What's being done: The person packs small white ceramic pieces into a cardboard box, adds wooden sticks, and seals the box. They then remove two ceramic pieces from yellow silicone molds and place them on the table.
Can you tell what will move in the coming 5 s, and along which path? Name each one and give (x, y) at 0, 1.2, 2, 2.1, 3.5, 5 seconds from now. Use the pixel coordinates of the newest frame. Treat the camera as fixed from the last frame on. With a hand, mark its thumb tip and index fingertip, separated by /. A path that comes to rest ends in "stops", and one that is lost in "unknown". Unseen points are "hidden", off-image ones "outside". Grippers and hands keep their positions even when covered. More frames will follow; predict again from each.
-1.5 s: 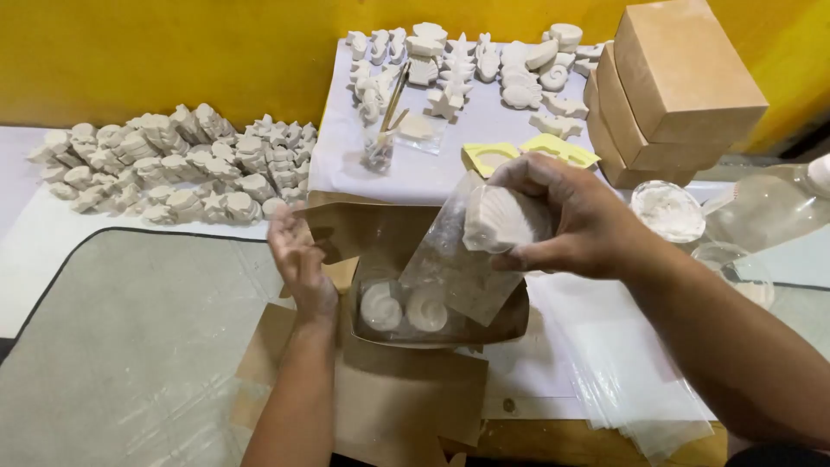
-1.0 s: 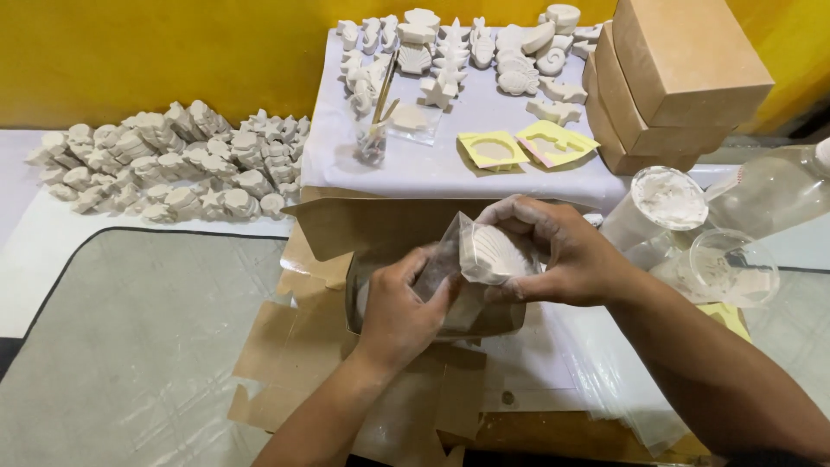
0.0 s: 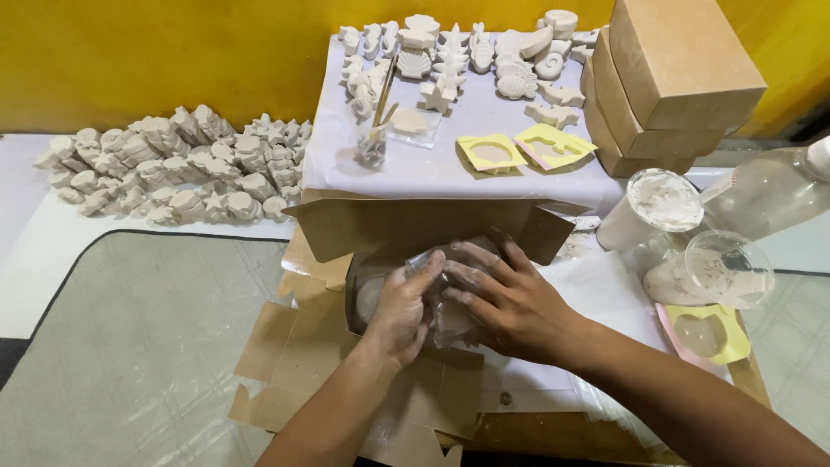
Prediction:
white scallop shell piece in plastic bag: (451, 301) (479, 284) (479, 282) (479, 280) (465, 310) (463, 297)
left hand: (447, 251)/(457, 262) (459, 268)/(443, 239) (479, 311)/(476, 245) (465, 305)/(472, 264) (443, 290)/(450, 265) (467, 326)/(475, 297)
right hand: (457, 327)/(446, 292) (495, 238)/(499, 250) (496, 240)/(508, 238) (501, 250)/(513, 237) (473, 299)/(485, 304) (407, 138)/(410, 114)

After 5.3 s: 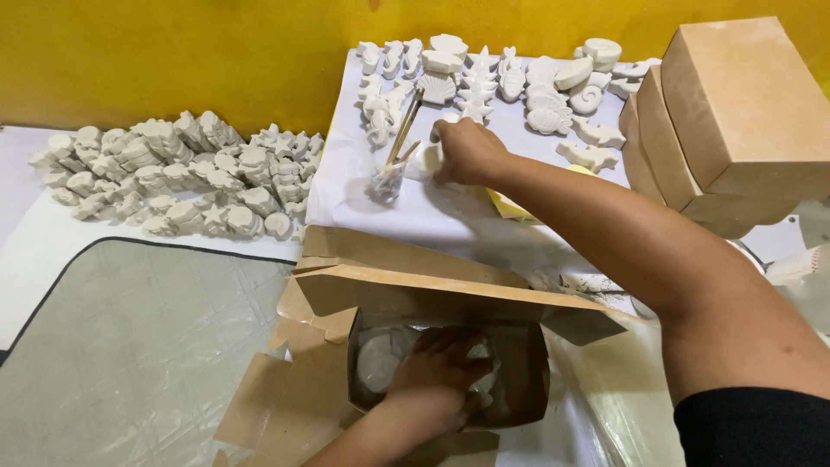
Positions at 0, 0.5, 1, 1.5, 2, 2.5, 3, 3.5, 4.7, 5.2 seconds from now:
small flat white piece in plastic bag: (427, 158) (546, 218) (506, 356) (508, 362) (504, 358) (511, 357) stops
thin wooden paintbrush: (406, 125) (406, 125) (406, 125) (406, 125) (406, 125) (406, 125) (402, 138) (460, 208) (413, 365) (413, 365)
left hand: (483, 401)/(495, 366) (482, 400)/(494, 358) (482, 410)/(478, 339) (471, 408)/(485, 349) (473, 400)/(470, 359) (291, 337)/(285, 314) (302, 290)/(332, 259) (284, 291)/(325, 259) (285, 292)/(325, 269) (285, 294)/(326, 269)
right hand: (438, 185)/(438, 141) (569, 272)/(567, 209) (502, 384)/(528, 354) (536, 370)/(537, 371) (532, 365)/(532, 381) (450, 142)/(452, 144) (423, 111)/(429, 135) (564, 148)/(560, 205) (394, 139)/(390, 146) (373, 159)/(376, 143)

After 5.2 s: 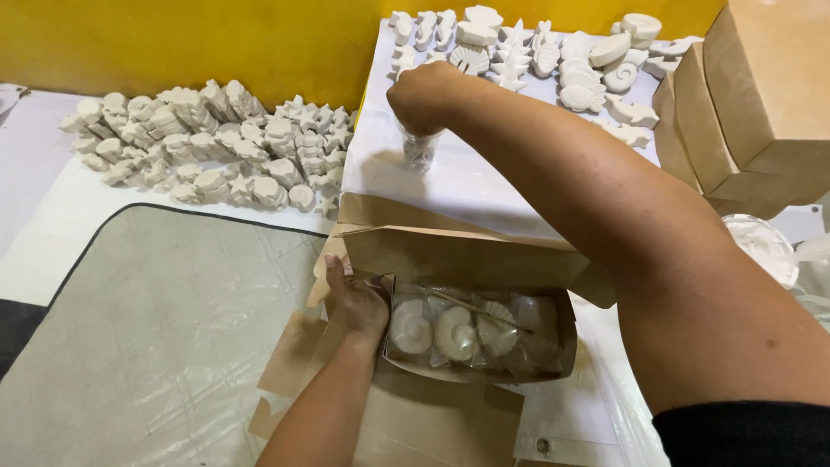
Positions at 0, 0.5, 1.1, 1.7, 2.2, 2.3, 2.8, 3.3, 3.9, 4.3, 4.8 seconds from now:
brown cardboard box with hinged lid: (477, 304) (477, 304) (477, 304) (477, 304) (477, 304) (477, 304) (501, 294) (499, 307) (489, 295) (496, 310) (497, 308)
flat wooden stick: hidden (429, 134) (477, 299) hidden hidden hidden hidden hidden hidden hidden hidden
left hand: (329, 258)/(365, 237) (326, 258)/(358, 238) (332, 263)/(369, 237) (332, 269)/(370, 238) (327, 271)/(376, 255) (321, 253)/(369, 246) (532, 315)/(516, 285) (703, 268)/(653, 316) (617, 312)/(597, 332) (624, 338)/(607, 322) (633, 320)/(618, 313)
right hand: (415, 131)/(418, 115) (431, 95)/(428, 107) (506, 313)/(504, 309) (528, 308)/(515, 307) (607, 322)/(594, 318) (663, 325)/(658, 305) (643, 271)/(653, 271) (626, 288)/(672, 274) (630, 295)/(640, 288) (660, 307)/(651, 305) (634, 315)/(630, 310)

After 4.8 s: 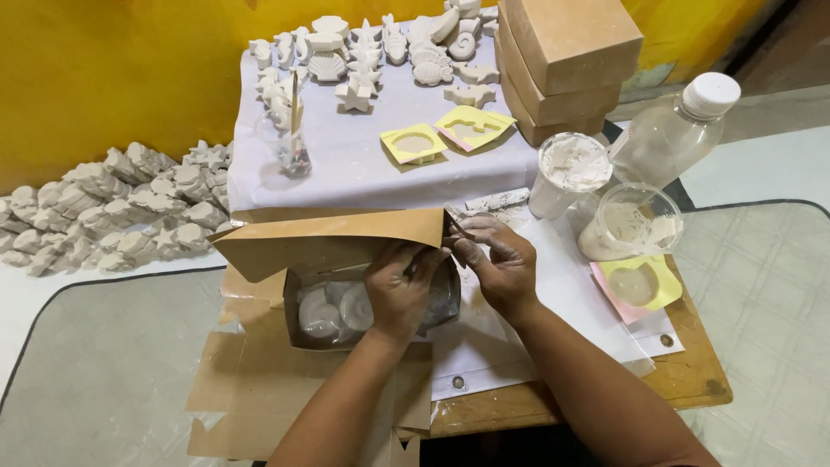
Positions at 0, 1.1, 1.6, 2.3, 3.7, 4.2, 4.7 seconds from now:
left hand: (447, 244)/(434, 242) (433, 261)/(434, 258) (443, 265)/(433, 263) (438, 274)/(432, 276) (430, 272)/(434, 262) (428, 259)/(429, 244) (434, 260)/(423, 237)
right hand: (460, 242)/(458, 238) (449, 248)/(454, 246) (451, 247)/(452, 247) (446, 254)/(447, 252) (445, 261)/(447, 263) (445, 259)/(447, 260) (437, 266)/(446, 264)

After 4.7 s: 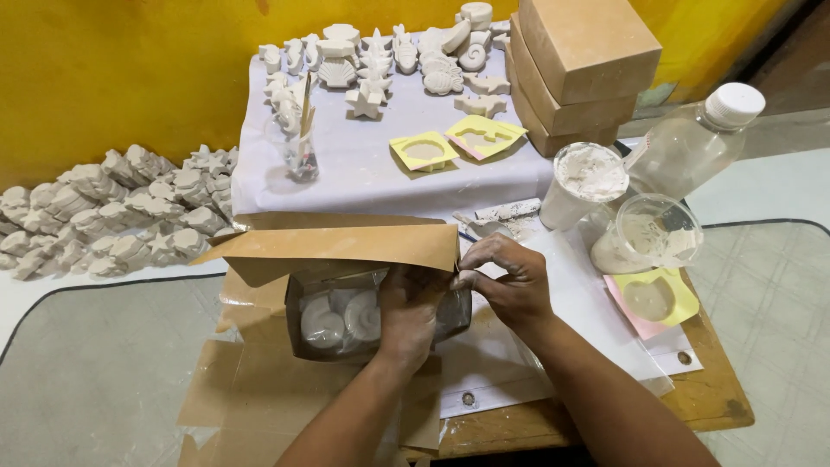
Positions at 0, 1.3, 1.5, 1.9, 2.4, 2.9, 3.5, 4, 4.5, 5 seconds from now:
brown cardboard box with hinged lid: (370, 282) (370, 275) (366, 266) (360, 277) (345, 279) (368, 281) (366, 271) (367, 272) (364, 274) (359, 273)
left hand: (448, 266)/(436, 243) (426, 262)/(410, 256) (365, 279)/(354, 272) (246, 303)/(204, 324) (252, 333)/(253, 338) (367, 387)/(290, 318) (362, 379)/(290, 324) (364, 363)/(298, 356) (361, 384)/(315, 368) (360, 381)/(339, 367)
right hand: (452, 273)/(461, 271) (481, 231)/(471, 239) (471, 216)/(467, 233) (465, 266)/(477, 240) (441, 243)/(444, 264) (408, 220)/(439, 221) (338, 381)/(343, 363) (355, 352)/(352, 355) (361, 352)/(357, 347) (329, 362)/(334, 346)

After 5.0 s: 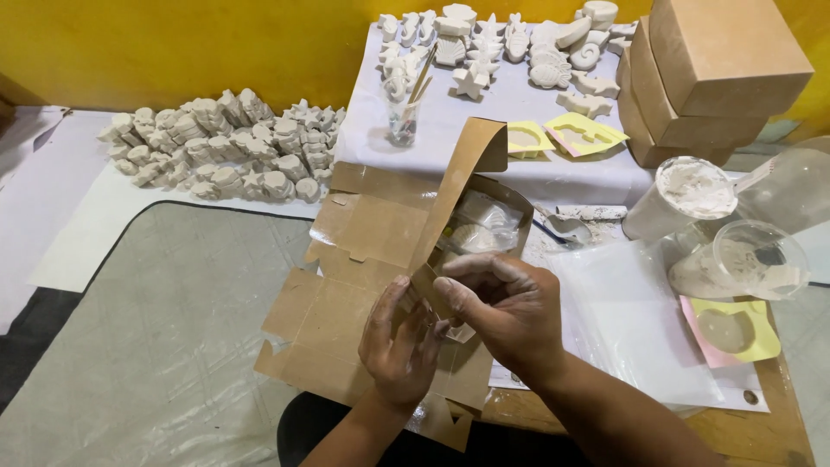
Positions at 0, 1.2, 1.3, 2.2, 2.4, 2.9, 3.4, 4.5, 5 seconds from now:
left hand: (445, 319)/(427, 304) (394, 312)/(390, 295) (399, 312)/(393, 296) (422, 314)/(415, 302) (422, 315)/(413, 300) (420, 309)/(409, 304) (420, 303)/(410, 300) (411, 313)/(409, 305) (411, 313)/(407, 326)
right hand: (437, 288)/(441, 277) (445, 288)/(445, 277) (447, 289)/(444, 288) (433, 311)/(441, 306) (433, 307)/(438, 302) (436, 318)/(433, 306) (438, 313)/(433, 305) (430, 311)/(426, 313) (427, 313)/(424, 307)

